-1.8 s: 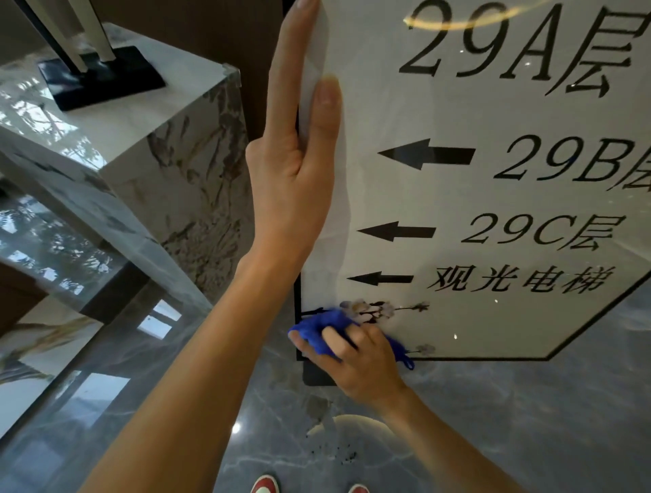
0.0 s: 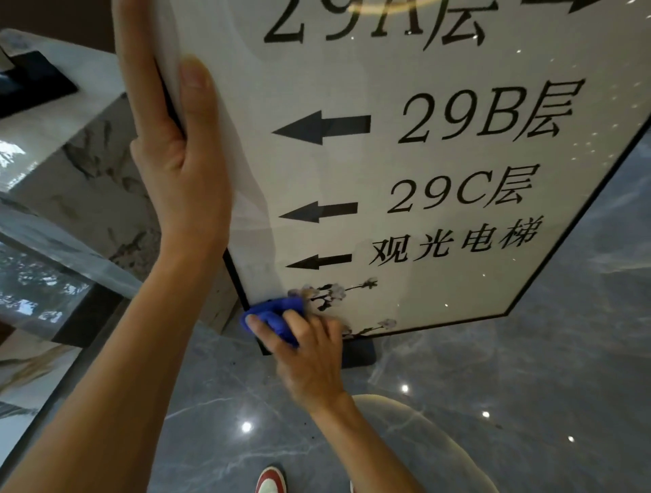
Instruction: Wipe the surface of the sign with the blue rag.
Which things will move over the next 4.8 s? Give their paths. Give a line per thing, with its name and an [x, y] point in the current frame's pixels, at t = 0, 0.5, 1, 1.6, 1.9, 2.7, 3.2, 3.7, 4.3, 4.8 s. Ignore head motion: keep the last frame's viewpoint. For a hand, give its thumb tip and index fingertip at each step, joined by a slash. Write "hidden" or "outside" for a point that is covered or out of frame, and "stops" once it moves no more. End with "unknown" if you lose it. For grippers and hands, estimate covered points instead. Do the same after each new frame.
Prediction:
blue rag: [273, 317] [532, 274] [368, 295] [499, 92] outside [420, 71] outside [308, 262] outside outside
right hand: [283, 322]/[262, 306] [530, 276]/[553, 250] [342, 305]/[359, 276] [452, 80]/[479, 54] outside [364, 87]/[360, 106] outside [308, 267]/[275, 271] outside outside

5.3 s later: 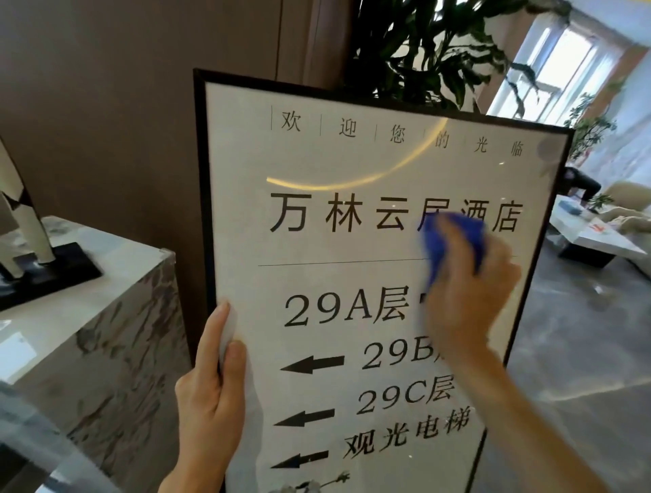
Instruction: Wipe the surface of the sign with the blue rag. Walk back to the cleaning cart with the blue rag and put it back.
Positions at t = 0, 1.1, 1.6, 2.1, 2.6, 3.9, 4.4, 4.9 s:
blue rag: [453, 239] [276, 459] outside outside outside [467, 461] [471, 403] [465, 353]
left hand: [243, 348]/[238, 312] [230, 345]/[212, 303] unknown
right hand: [420, 241]/[428, 225] [257, 471]/[250, 466] outside outside outside [516, 392]/[497, 355] [527, 349]/[507, 337] [508, 352]/[486, 315]

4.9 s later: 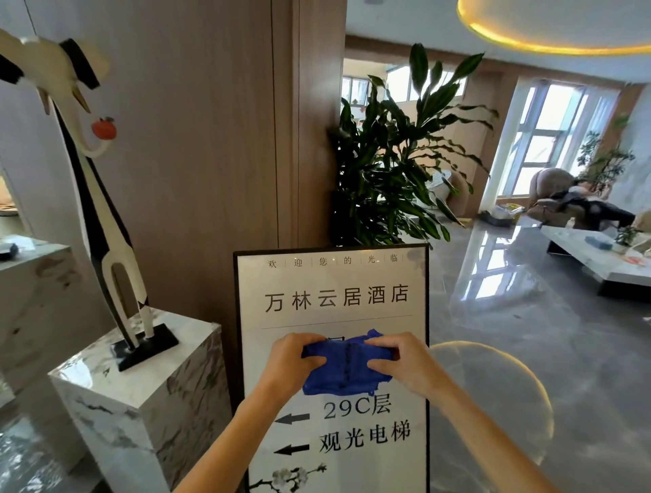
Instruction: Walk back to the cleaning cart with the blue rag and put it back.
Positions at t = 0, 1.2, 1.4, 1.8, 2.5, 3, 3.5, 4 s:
blue rag: [347, 366] [378, 344] [391, 356] [426, 386] outside outside hidden hidden
left hand: [317, 356]/[327, 337] [341, 323]/[344, 325] [355, 335]/[359, 336] [393, 358]/[395, 358] outside outside unknown
right hand: [369, 365]/[359, 347] [406, 325]/[416, 334] [422, 337]/[431, 349] [464, 377]/[476, 395] outside unknown

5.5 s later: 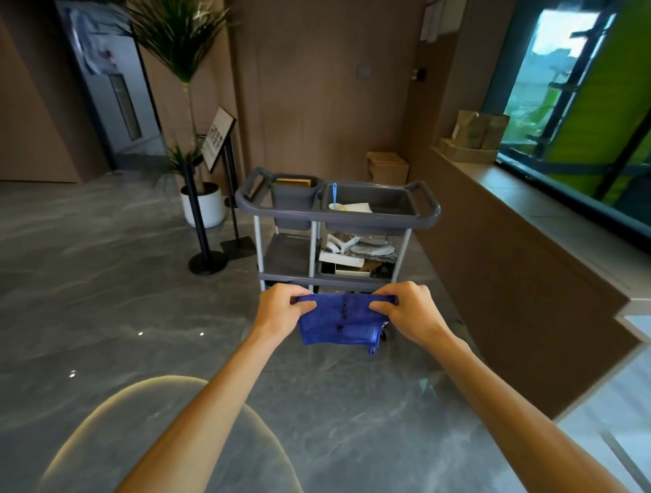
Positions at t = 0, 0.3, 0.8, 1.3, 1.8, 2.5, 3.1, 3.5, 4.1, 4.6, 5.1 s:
blue rag: [343, 319] [377, 278] [384, 249] [368, 218] [376, 202] [392, 185] [381, 181] [379, 194] [379, 206] [379, 217] [380, 216]
left hand: [311, 303]/[313, 297] [348, 267]/[352, 263] [361, 239]/[363, 235] [351, 209]/[354, 208] [362, 195]/[364, 194] [378, 181]/[380, 180] [370, 181]/[373, 179] [369, 194]/[371, 190] [371, 208]/[369, 202] [371, 218]/[369, 211] [371, 215]/[368, 210]
right hand: [376, 304]/[372, 305] [405, 269]/[403, 269] [407, 242]/[406, 243] [388, 214]/[388, 215] [393, 199]/[393, 199] [406, 182]/[405, 182] [393, 179]/[392, 178] [389, 192]/[389, 189] [388, 207]/[386, 201] [389, 222]/[388, 213] [391, 216]/[393, 211]

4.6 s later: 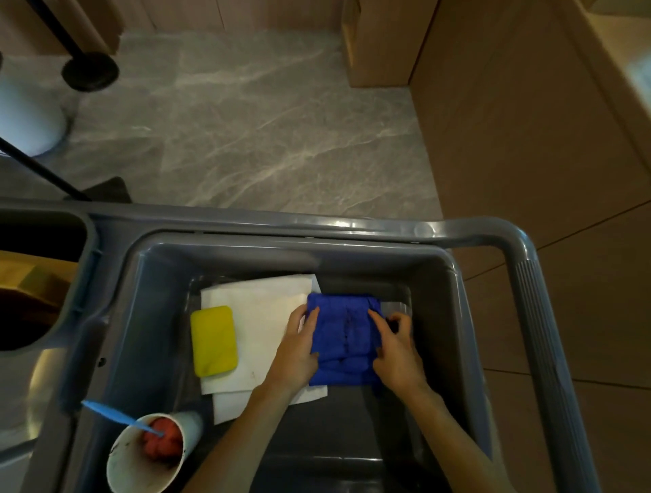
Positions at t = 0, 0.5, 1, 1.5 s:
left hand: [318, 349]/[314, 304] [320, 335]/[310, 303] stops
right hand: [374, 357]/[375, 308] [384, 336]/[390, 304] [359, 337]/[362, 308] [362, 337]/[363, 308]

